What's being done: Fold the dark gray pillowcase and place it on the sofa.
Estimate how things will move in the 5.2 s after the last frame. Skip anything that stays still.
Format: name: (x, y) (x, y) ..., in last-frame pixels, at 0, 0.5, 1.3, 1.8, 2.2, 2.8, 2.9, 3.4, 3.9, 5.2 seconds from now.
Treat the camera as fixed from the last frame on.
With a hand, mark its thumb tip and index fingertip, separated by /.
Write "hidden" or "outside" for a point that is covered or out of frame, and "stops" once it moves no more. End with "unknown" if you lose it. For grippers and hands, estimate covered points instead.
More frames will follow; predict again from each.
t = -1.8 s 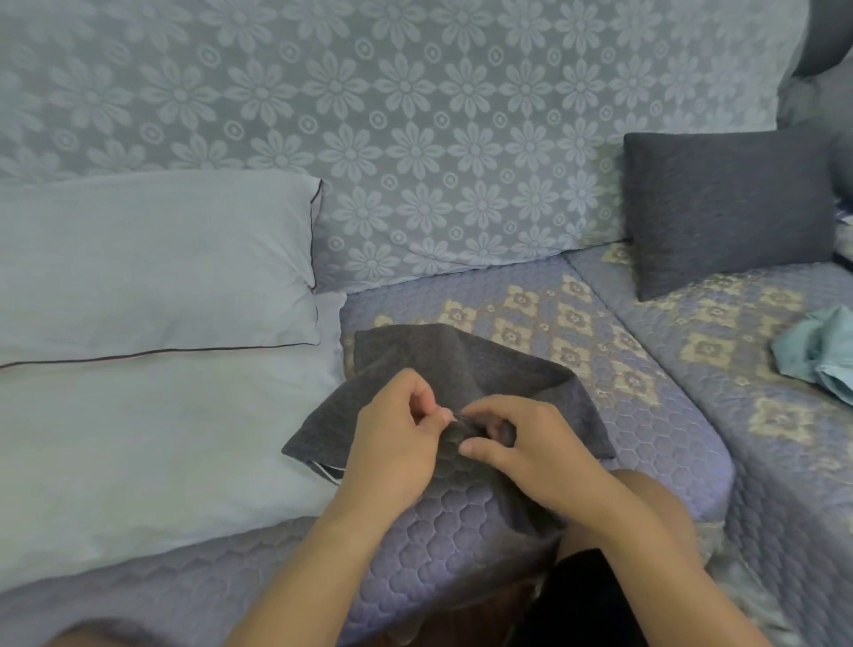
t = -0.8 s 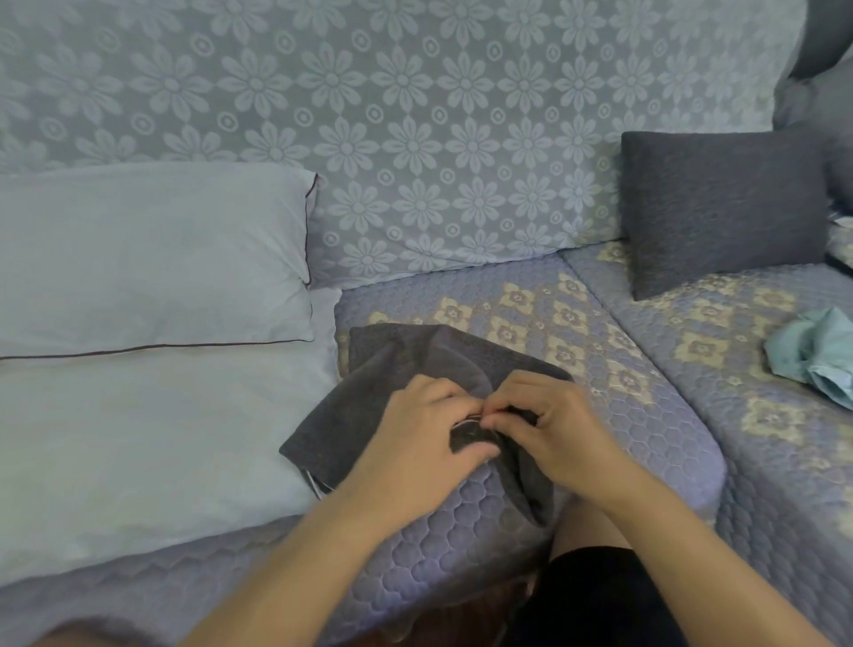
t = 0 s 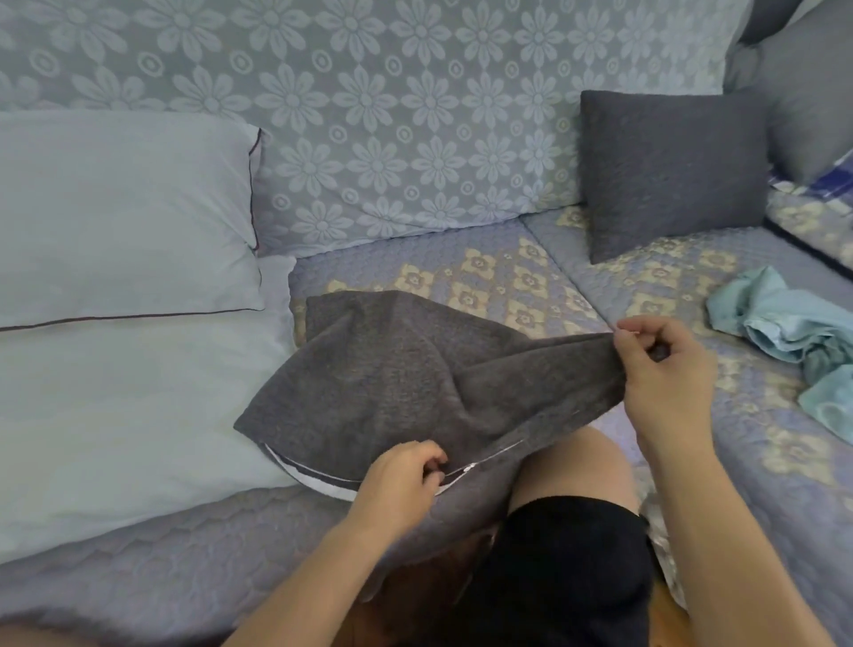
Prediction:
dark gray pillowcase: (420, 394) (419, 399) (417, 387) (417, 390) (419, 383) (423, 379) (423, 378) (420, 375) (425, 380) (431, 383)
left hand: (445, 474)/(451, 458) (504, 468)/(497, 452) (483, 432)/(489, 427) (469, 415)/(466, 453) (477, 420)/(471, 429) (477, 427)/(476, 428) (475, 423)/(478, 429) (479, 422)/(473, 426) (421, 412)/(420, 434) (429, 419)/(421, 395)
right hand: (626, 332)/(621, 324) (520, 459)/(510, 436) (496, 431)/(490, 441) (493, 427)/(486, 439) (478, 436)/(477, 439) (490, 416)/(473, 420) (490, 415)/(472, 423) (486, 425)/(472, 426) (493, 413)/(488, 418) (434, 425)/(424, 396)

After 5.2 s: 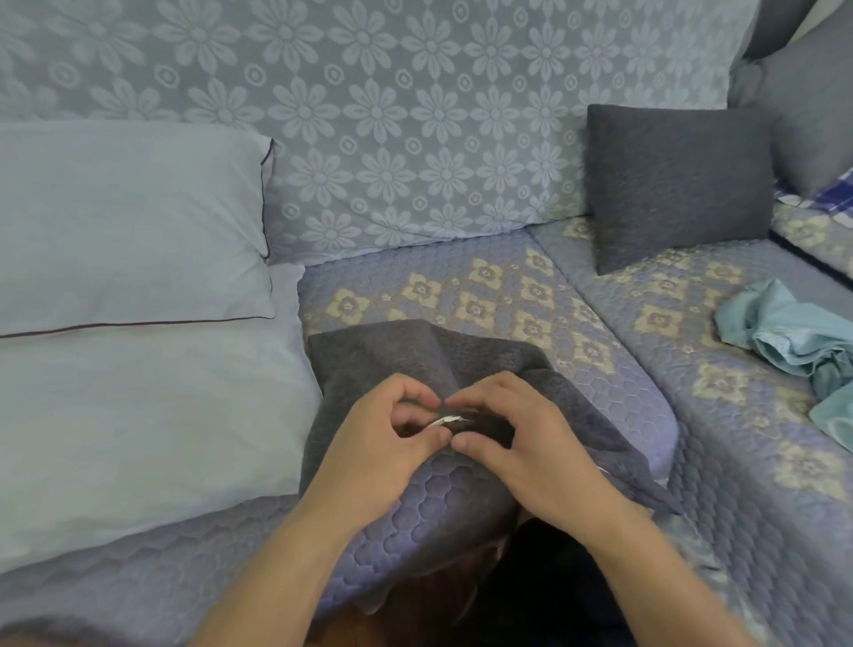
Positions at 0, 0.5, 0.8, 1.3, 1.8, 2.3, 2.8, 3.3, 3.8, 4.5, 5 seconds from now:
dark gray pillowcase: (453, 394) (449, 403) (455, 381) (458, 382) (463, 407) (467, 415) (459, 435) (453, 395) (426, 415) (426, 393) (405, 402)
left hand: (451, 429)/(444, 405) (430, 420)/(431, 415) (482, 434)/(473, 417) (480, 422)/(478, 425) (444, 409)/(439, 425) (430, 394)/(432, 413) (452, 429)/(449, 422) (403, 418)/(400, 426) (538, 420)/(546, 416) (509, 407)/(499, 424) (501, 390)/(494, 406)
right hand: (455, 436)/(446, 407) (474, 430)/(479, 433) (462, 422)/(463, 419) (483, 433)/(484, 423) (481, 424)/(473, 418) (492, 397)/(485, 391) (469, 405)/(464, 399) (594, 403)/(597, 420) (547, 432)/(542, 416) (531, 421)/(524, 419) (577, 385)/(563, 369)

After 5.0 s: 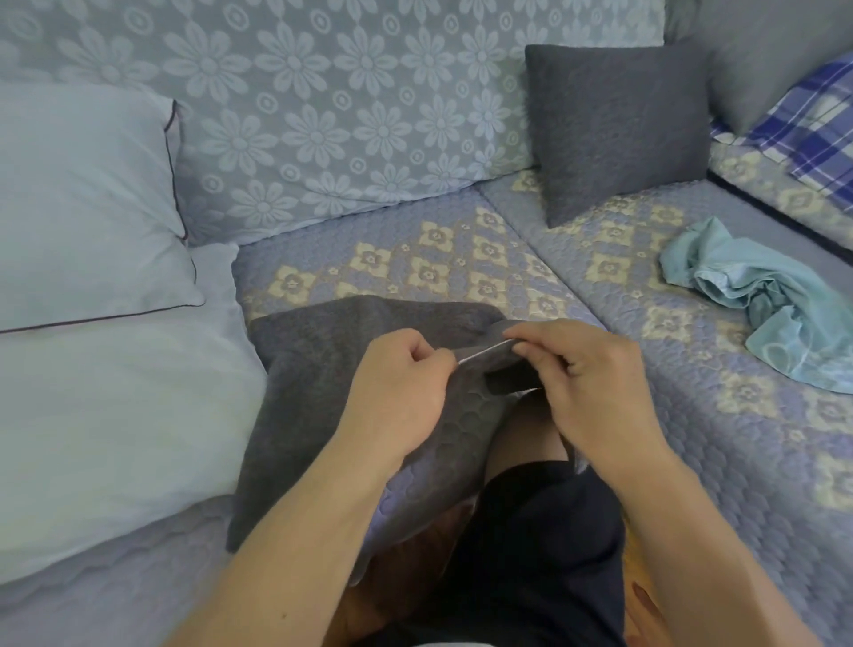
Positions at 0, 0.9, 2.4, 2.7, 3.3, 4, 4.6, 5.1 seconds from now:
dark gray pillowcase: (346, 380) (342, 384) (389, 404) (383, 377) (360, 390) (350, 380) (441, 357) (473, 288)
left hand: (448, 355)/(440, 374) (460, 367)/(468, 381) (350, 431)/(361, 397) (408, 423)/(438, 405) (496, 361)/(496, 320) (494, 351)/(486, 351) (348, 351)/(352, 361) (268, 216)/(261, 228)
right hand: (524, 342)/(509, 327) (469, 381)/(464, 358) (561, 317)/(554, 322) (545, 319)/(542, 328) (496, 346)/(488, 347) (511, 367)/(499, 313) (639, 293)/(626, 283) (625, 172)/(616, 162)

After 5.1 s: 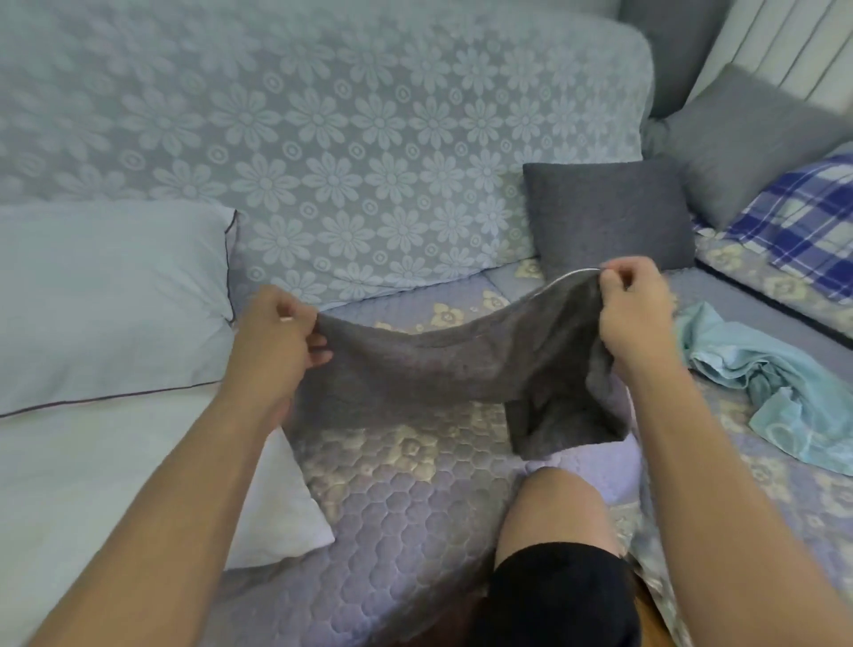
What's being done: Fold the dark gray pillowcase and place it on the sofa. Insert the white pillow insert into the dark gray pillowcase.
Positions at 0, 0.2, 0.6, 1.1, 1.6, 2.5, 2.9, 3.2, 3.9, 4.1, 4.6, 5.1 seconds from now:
dark gray pillowcase: (480, 367) (496, 326) (807, 310) (780, 397) stops
dark gray pillowcase: (606, 217) (606, 217) (606, 217) (606, 217) (594, 225) (489, 369) (495, 368) (494, 372) (491, 327) (558, 369) (568, 375) (519, 393)
left hand: (312, 308)/(307, 319) (540, 190)/(536, 197) (608, 199)/(615, 197) (475, 337)/(468, 318) (454, 345)/(449, 331) (381, 424)/(360, 415) (377, 413)/(358, 405) (353, 458)/(368, 449) (647, 341)/(629, 351) (645, 334)/(632, 342) (633, 321)/(616, 330) (577, 353)/(561, 354)
right hand: (603, 274)/(595, 266) (511, 246)/(500, 199) outside (641, 311)/(646, 308) (559, 281)/(570, 282) (499, 404)/(498, 391) (630, 359)/(644, 347) (632, 344)/(633, 356) (641, 354)/(631, 350) (645, 361)/(639, 353) (556, 425)/(561, 427) (562, 397)/(561, 406)

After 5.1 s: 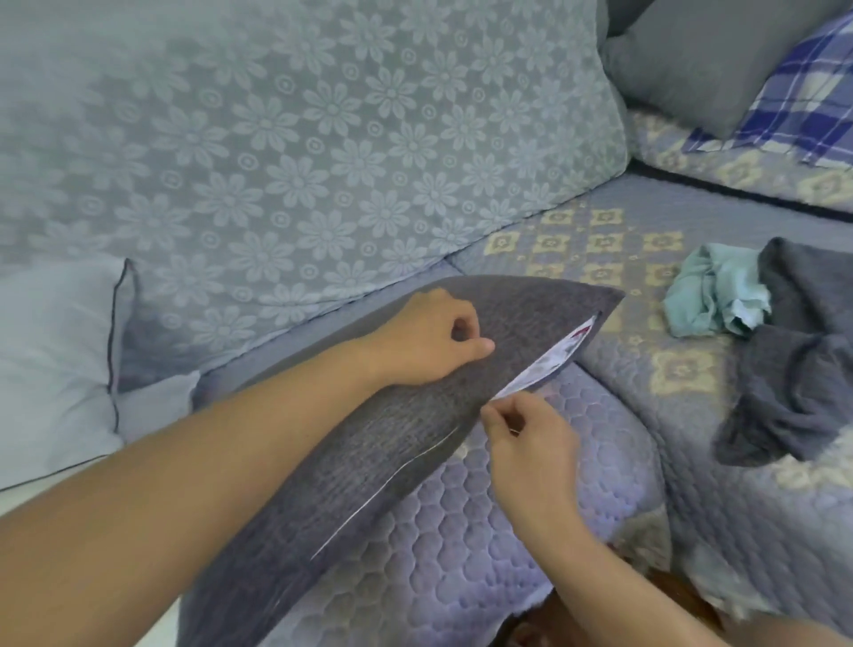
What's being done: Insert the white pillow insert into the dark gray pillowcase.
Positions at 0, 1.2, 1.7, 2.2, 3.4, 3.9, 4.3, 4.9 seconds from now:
dark gray pillowcase: (400, 420) (373, 424) (369, 380) (347, 414) (293, 400) (278, 407) (379, 314) (368, 361)
white pillow insert with red piping: (546, 363) (548, 323) (394, 389) (386, 421) (389, 425) (384, 430) (309, 402) (369, 450)
left hand: (496, 344)/(476, 349) (490, 347)/(472, 346) (468, 278)/(440, 287) (452, 300)/(438, 316) (169, 528)/(179, 527) (161, 515)/(162, 533) (174, 413)/(187, 432) (230, 420)/(236, 434)
right hand: (489, 406)/(482, 421) (469, 375)/(460, 380) (283, 528)/(277, 531) (419, 389)/(406, 386) (245, 520)/(232, 477) (289, 467)/(270, 485) (380, 362)/(362, 352) (190, 565)/(303, 430)

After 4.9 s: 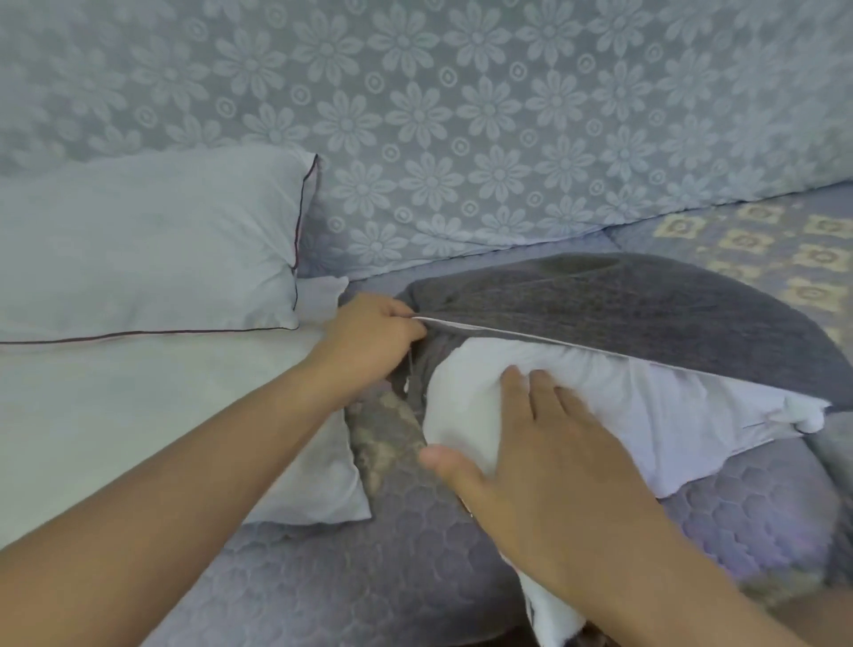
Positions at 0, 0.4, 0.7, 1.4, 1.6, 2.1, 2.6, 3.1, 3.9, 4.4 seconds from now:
dark gray pillowcase: (626, 313) (628, 311) (614, 294) (609, 287) (614, 292) (559, 299) (563, 282) (568, 289) (558, 280) (588, 306)
white pillow insert with red piping: (606, 407) (599, 418) (544, 400) (526, 417) (514, 418) (371, 300) (373, 296) (376, 306) (387, 306) (406, 294)
left hand: (421, 331)/(419, 346) (398, 350)/(391, 344) (366, 307)/(364, 314) (482, 383)/(391, 326) (435, 386)/(388, 375) (456, 415)/(462, 324) (404, 352)/(423, 350) (433, 376)/(453, 338) (477, 389)/(474, 393) (423, 329)/(439, 318)
right hand: (425, 454)/(505, 363) (525, 490)/(509, 445) (603, 505)/(573, 478) (714, 288)/(746, 287) (759, 313)/(756, 351) (569, 366)/(593, 333) (608, 342)/(607, 330) (563, 349)/(581, 314) (580, 323)/(578, 292) (686, 397)/(678, 383)

